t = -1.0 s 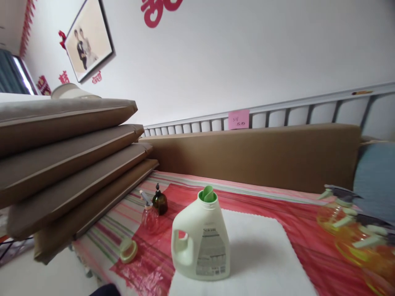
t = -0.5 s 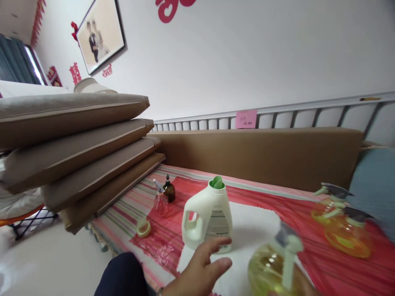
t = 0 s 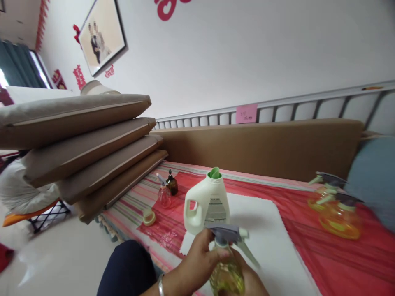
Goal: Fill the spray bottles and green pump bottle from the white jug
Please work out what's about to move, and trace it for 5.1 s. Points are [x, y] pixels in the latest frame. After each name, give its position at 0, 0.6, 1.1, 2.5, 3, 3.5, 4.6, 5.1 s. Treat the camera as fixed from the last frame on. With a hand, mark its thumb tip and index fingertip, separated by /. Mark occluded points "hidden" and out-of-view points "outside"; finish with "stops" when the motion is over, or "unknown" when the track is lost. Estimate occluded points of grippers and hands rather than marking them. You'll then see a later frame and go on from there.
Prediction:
yellow spray bottle: [226, 276] [235, 264] [236, 267] [243, 260] [258, 258] [275, 256] [290, 186] [284, 185]
gray trigger spray head: [228, 235] [231, 224] [224, 226] [168, 195] [186, 192] [191, 196] [211, 193] [212, 193]
white jug with green spout: [208, 204] [208, 204] [208, 204] [208, 204] [210, 207] [211, 209] [228, 210] [228, 210]
left hand: [233, 256]/[230, 232] [246, 249]/[238, 232] [246, 246]/[239, 230] [191, 195]/[193, 196] [193, 202]/[194, 189] [192, 204]/[198, 190] [204, 197]/[209, 199] [204, 196]/[209, 198]
right hand: [220, 284]/[218, 246] [233, 277]/[231, 236] [233, 277]/[229, 237] [241, 269]/[241, 241] unknown

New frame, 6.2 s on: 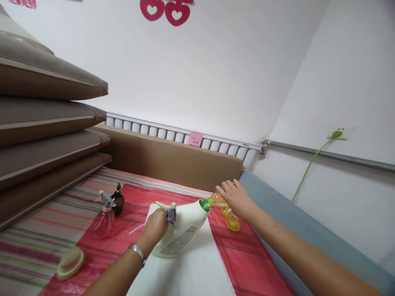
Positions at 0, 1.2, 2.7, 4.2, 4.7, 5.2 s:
yellow spray bottle: [221, 200] [202, 253] [153, 294] [149, 277] outside outside
gray trigger spray head: [170, 214] hidden [116, 214] [129, 233] [131, 239] [129, 243]
white jug with green spout: [182, 229] hidden [168, 226] stops
right hand: [231, 200]/[218, 189] [198, 257]/[205, 232] outside/[158, 267] outside/[153, 250] outside/[144, 266] unknown

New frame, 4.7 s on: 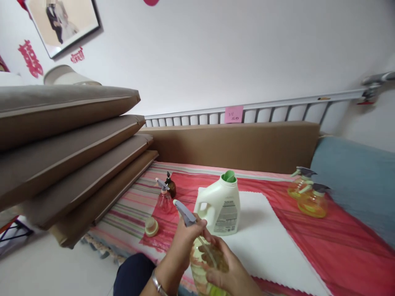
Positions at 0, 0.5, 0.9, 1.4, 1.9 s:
yellow spray bottle: [207, 265] [210, 267] [207, 268] [203, 258] [195, 269]
gray trigger spray head: [186, 214] [187, 216] [176, 210] [170, 209] [194, 225]
left hand: [206, 218]/[204, 231] [207, 225]/[203, 233] [194, 213]/[192, 225] [190, 211]/[190, 222] [205, 236]/[204, 241]

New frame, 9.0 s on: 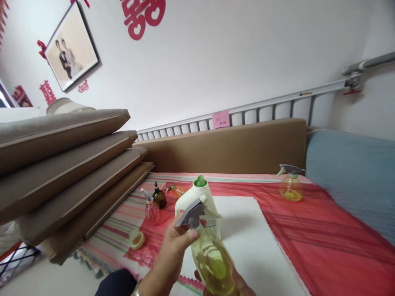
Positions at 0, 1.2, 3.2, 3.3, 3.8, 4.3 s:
yellow spray bottle: [213, 263] [209, 261] [263, 202] [266, 197] [267, 193] [265, 187]
gray trigger spray head: [193, 212] [175, 208] [190, 205] [193, 203] stops
white jug with green spout: [199, 207] [199, 207] [201, 215] stops
left hand: [199, 231]/[199, 222] [191, 221]/[190, 215] [193, 207]/[193, 210] stops
right hand: [230, 266]/[210, 250] [227, 263]/[211, 243] [280, 199]/[267, 197] [284, 191]/[275, 190] [281, 184]/[276, 181] [272, 176]/[271, 174]

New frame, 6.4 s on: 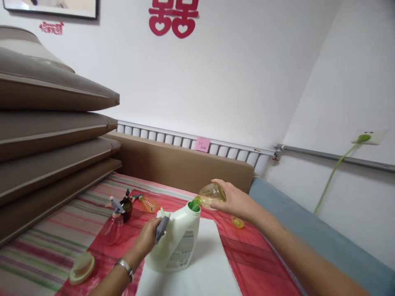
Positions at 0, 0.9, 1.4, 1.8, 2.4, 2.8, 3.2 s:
yellow spray bottle: [210, 196] [224, 203] [206, 243] [186, 288] [163, 279] stops
gray trigger spray head: [162, 226] [158, 223] [98, 214] [107, 216] [124, 228] stops
left hand: [167, 232]/[166, 231] [163, 232]/[162, 222] [119, 216]/[121, 199] [128, 228]/[131, 205] [137, 234]/[151, 217] [132, 229]/[147, 215] [136, 233]/[150, 217]
right hand: [212, 204]/[212, 182] [229, 199]/[228, 190] unknown

